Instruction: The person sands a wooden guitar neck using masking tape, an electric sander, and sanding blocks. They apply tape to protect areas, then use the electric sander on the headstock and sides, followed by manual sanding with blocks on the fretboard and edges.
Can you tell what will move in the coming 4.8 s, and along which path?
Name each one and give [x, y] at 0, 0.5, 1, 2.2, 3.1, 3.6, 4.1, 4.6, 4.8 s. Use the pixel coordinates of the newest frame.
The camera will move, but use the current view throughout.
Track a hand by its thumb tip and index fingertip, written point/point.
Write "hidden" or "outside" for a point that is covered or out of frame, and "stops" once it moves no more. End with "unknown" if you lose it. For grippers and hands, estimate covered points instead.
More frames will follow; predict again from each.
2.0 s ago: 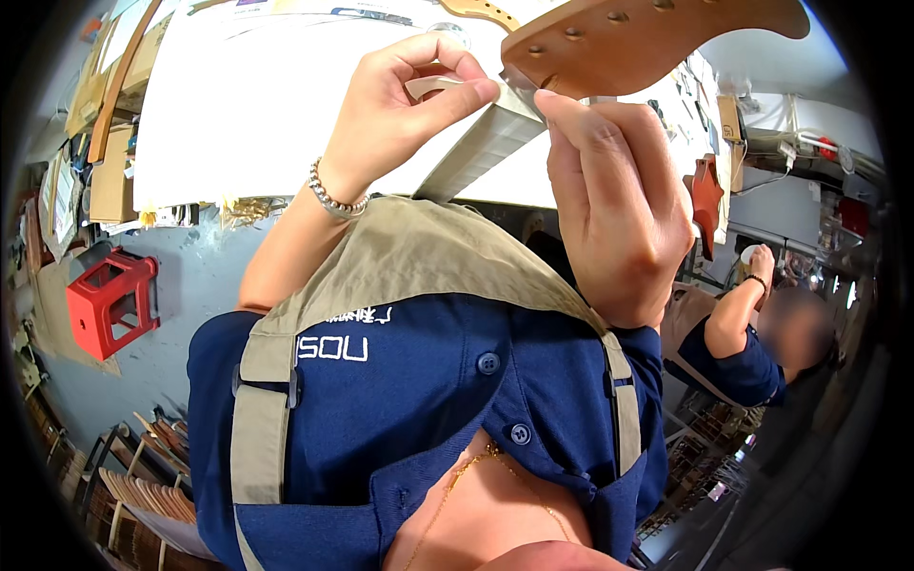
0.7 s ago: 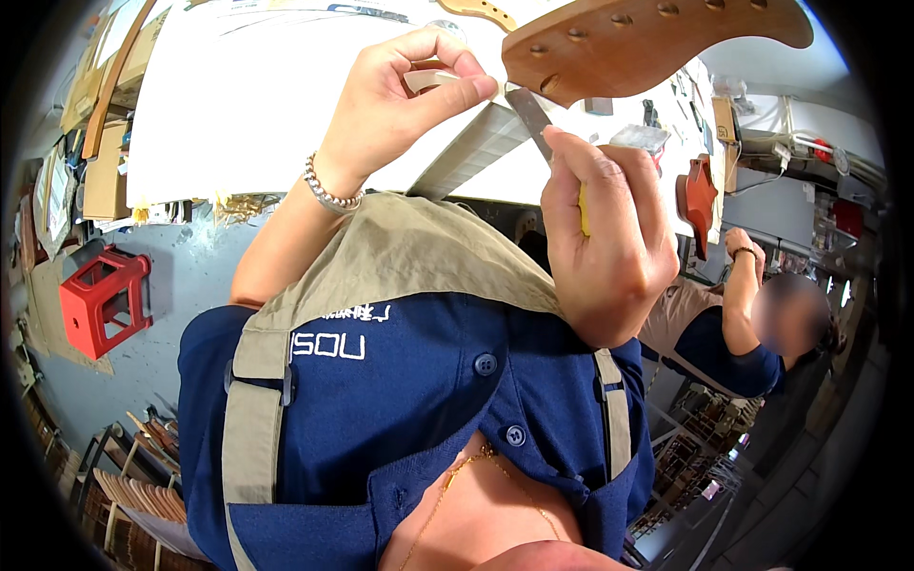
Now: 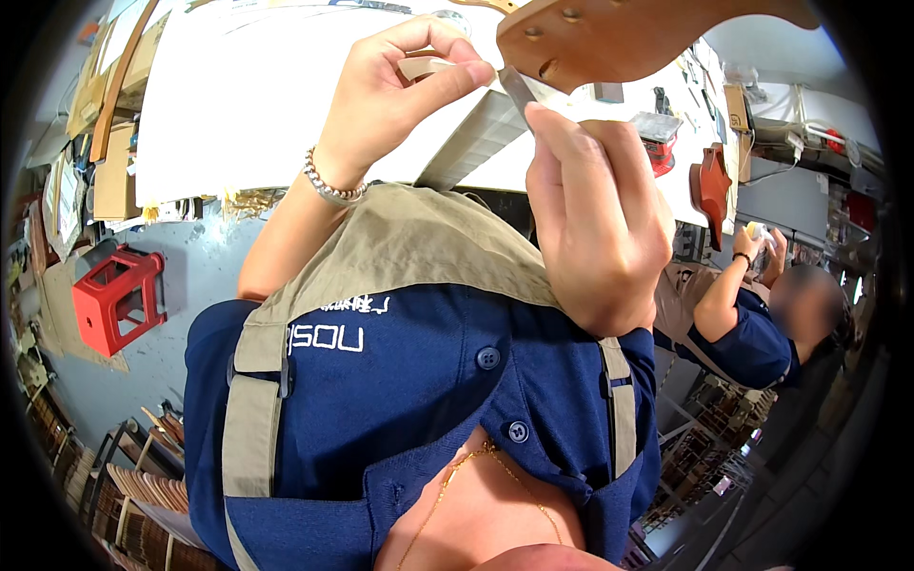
blade with yellow taped handle: [531, 111] [532, 117] [498, 94] hidden hidden hidden [492, 89] stops
scrap strip of masking tape: [424, 64] [424, 65] [457, 48] hidden hidden hidden hidden hidden hidden
left hand: [479, 75]/[473, 76] [468, 74]/[469, 76] [442, 52]/[445, 49] [226, 121]/[189, 124] [538, 85]/[524, 82] [501, 97]/[521, 55] [204, 172]/[199, 172] [178, 190]/[179, 193] [157, 214]/[158, 217]
right hand: [558, 141]/[547, 112] [557, 150]/[551, 123] [517, 139]/[497, 110] [492, 90]/[492, 88] [548, 91]/[569, 60] [552, 104]/[566, 85] [459, 156]/[449, 119] [449, 156]/[445, 126] [447, 156]/[442, 128]

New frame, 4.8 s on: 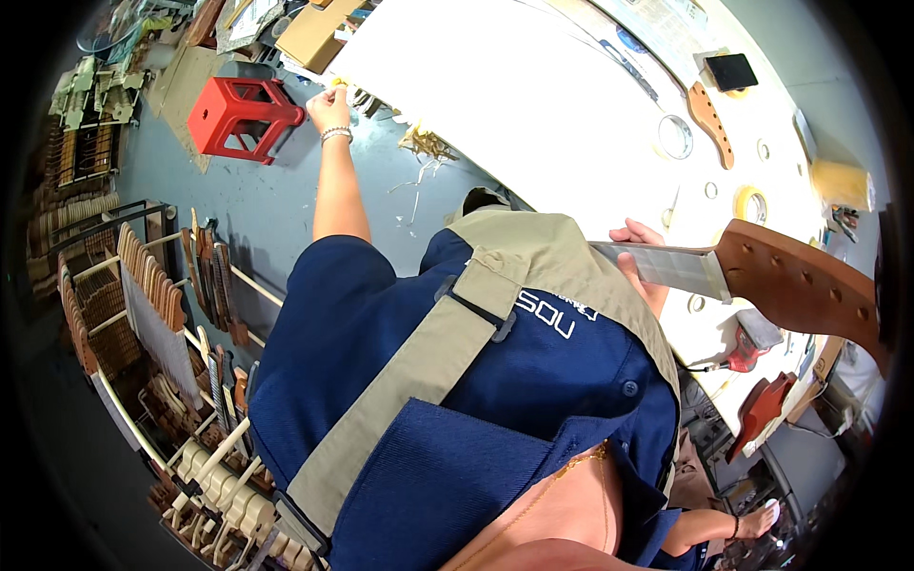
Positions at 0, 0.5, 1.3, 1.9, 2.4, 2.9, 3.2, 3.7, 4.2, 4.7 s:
wooden guitar neck with taped fretboard: [633, 263] [638, 262] [576, 160] [557, 184] [552, 184] [563, 178] stops
small thin roll of masking tape: [695, 303] [695, 303] [695, 303] [695, 303] [695, 303] [659, 284] [589, 236] [569, 227] [594, 234] [595, 234]
left hand: [340, 85]/[339, 87] [341, 83]/[333, 98] [549, 60]/[603, 103] [536, 144]/[517, 85] [549, 170]/[573, 172] [577, 191]/[576, 180] [566, 218]/[575, 201] [553, 209]/[561, 206] [569, 205]/[570, 202] [565, 211]/[561, 209]
right hand: [619, 250]/[628, 223] [621, 248]/[628, 223] [560, 199]/[579, 208] [577, 233]/[595, 237] [679, 300]/[682, 307] [660, 300]/[658, 288] [600, 250]/[589, 240] [595, 256]/[586, 236] [612, 253]/[610, 247] [616, 254]/[597, 254]

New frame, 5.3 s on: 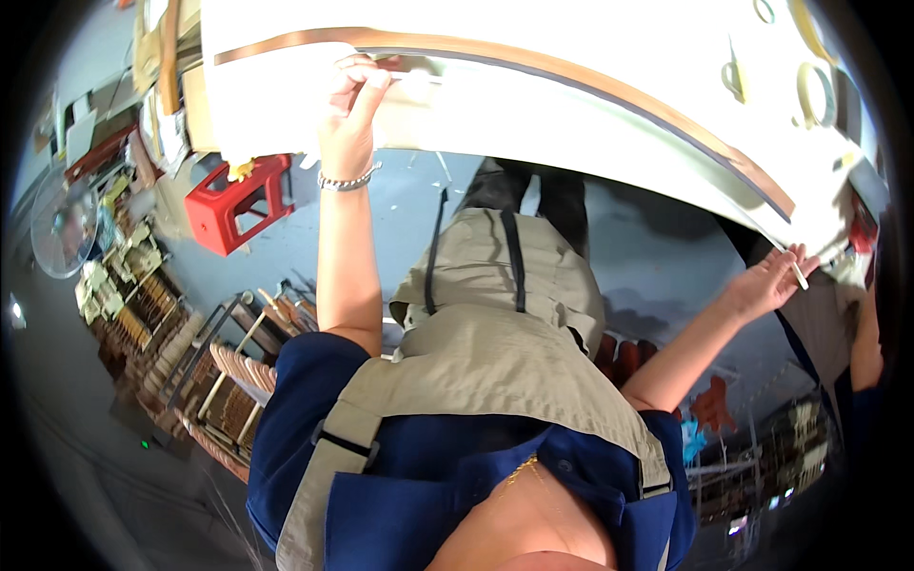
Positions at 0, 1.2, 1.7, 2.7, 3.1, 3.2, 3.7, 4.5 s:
small thin roll of masking tape: [795, 270] [796, 246] [797, 245] [797, 241] [796, 242] [796, 241] [795, 242] [801, 251]
left hand: [380, 76]/[386, 77] [354, 58]/[351, 60] [347, 77]/[337, 65] [382, 85]/[386, 56] [465, 93]/[484, 63] [495, 100]/[521, 71] [642, 150]/[678, 136] [694, 162]/[722, 168]
right hand: [789, 255]/[811, 260] [788, 234]/[806, 233] [788, 231]/[804, 230] [786, 222]/[803, 231] [784, 217]/[803, 229] [784, 216]/[803, 227] [780, 211]/[803, 225] [793, 231]/[802, 231]

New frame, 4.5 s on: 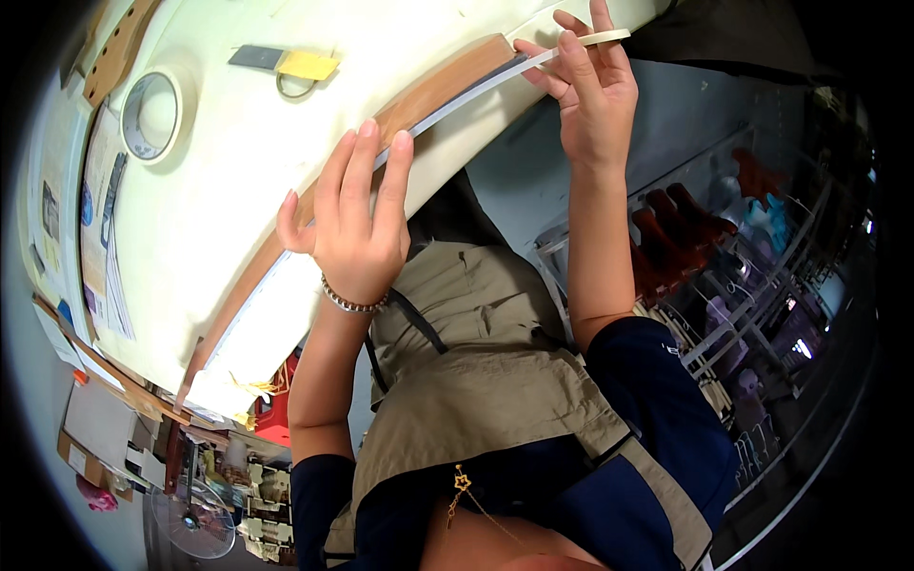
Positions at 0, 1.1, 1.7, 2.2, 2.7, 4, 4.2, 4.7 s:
wooden guitar neck with taped fretboard: [321, 193] [303, 198] [277, 315] [273, 344] [134, 286] [324, 174] [325, 177] [379, 134]
small thin roll of masking tape: [601, 37] [559, 33] [674, 139] [500, 299] hidden [342, 180] [347, 188] outside
left hand: [370, 179]/[397, 136] [457, 90]/[490, 36] [403, 471]/[463, 530] [400, 535]/outside outside [252, 320]/[241, 351] [248, 322]/[250, 347] [246, 327]/[244, 349]
right hand: [561, 38]/[591, 7] [520, 36]/[545, 5] [698, 232]/outside [489, 444]/[294, 162] unknown

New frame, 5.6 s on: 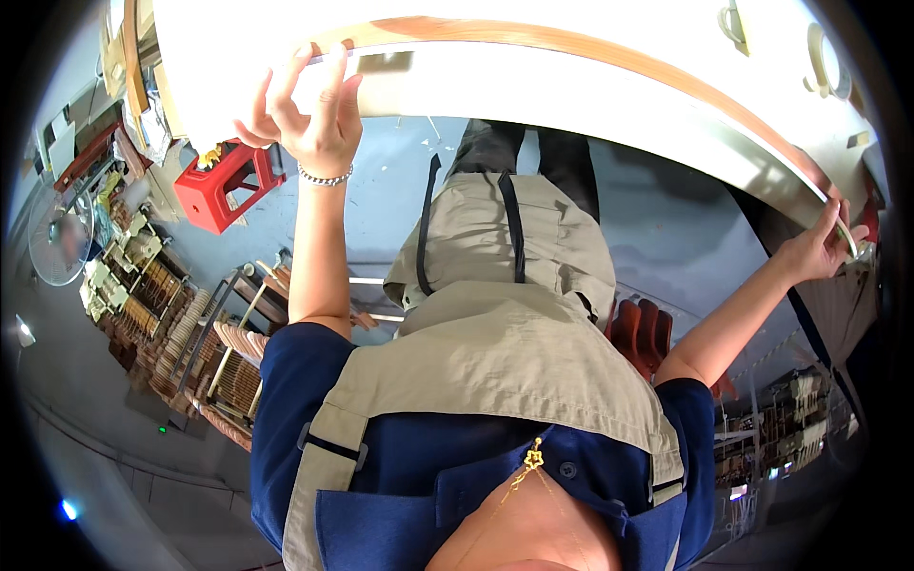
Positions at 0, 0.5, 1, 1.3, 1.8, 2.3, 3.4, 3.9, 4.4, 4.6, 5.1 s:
blade with yellow taped handle: [735, 26] [735, 26] [735, 26] [735, 26] [735, 26] [735, 26] [714, 92] [706, 136] [699, 137] [695, 137] [687, 134]
small thin roll of masking tape: [847, 238] [841, 236] [834, 235] [826, 233] [824, 235] [822, 232] [787, 174] [785, 179] [786, 180] [798, 210] [819, 194]
left hand: [361, 72]/[342, 53] [450, 75]/[450, 47] [561, 91]/[573, 68] [629, 113]/[646, 95] [727, 154]/[752, 150] [729, 145]/[780, 165] [711, 79]/[701, 51] [706, 131]/[706, 71] stops
right hand: [833, 203]/[855, 226] [827, 200]/[853, 227] [816, 194]/[853, 226] [811, 196]/[849, 228] [804, 194]/[847, 229] [793, 178]/[844, 216] [743, 119]/[807, 140] [738, 119]/[807, 145] [738, 121]/[810, 149] [736, 147]/[802, 162] [799, 197]/[815, 186]

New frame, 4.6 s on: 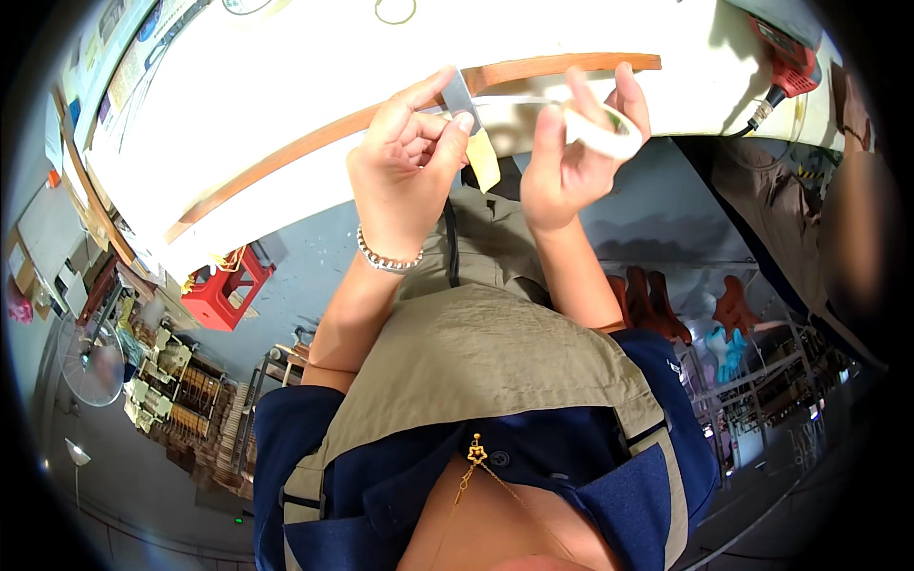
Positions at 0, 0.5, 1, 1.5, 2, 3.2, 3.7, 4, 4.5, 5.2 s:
wooden guitar neck with taped fretboard: [386, 110] [386, 110] [345, 101] [318, 93] [342, 90] [218, 27] outside outside stops
blade with yellow taped handle: [471, 130] [470, 128] [214, 60] [214, 60] [214, 60] [214, 60] [214, 60] [214, 60] [214, 60] hidden
small thin roll of masking tape: [600, 130] [687, 85] [678, 81] stops
guitar neck with bare dark fretboard: [80, 178] [80, 178] [80, 178] [80, 178] [80, 178] [80, 178] [80, 178] [95, 154] [87, 188] [62, 275]
left hand: [464, 122]/[440, 73] [467, 124]/[443, 74] [259, 95]/[219, 89] [468, 76]/[448, 36] [295, 133]/[270, 100] [172, 101]/[153, 71] [128, 55]/[100, 45] [138, 209]/[118, 225] [137, 245]/[142, 228] [145, 308]/[162, 226]
right hand: [503, 115]/[582, 75] [668, 103]/[679, 79] [510, 47]/[516, 31] [528, 24]/[533, 23] [553, 19]/[558, 17] outside unknown

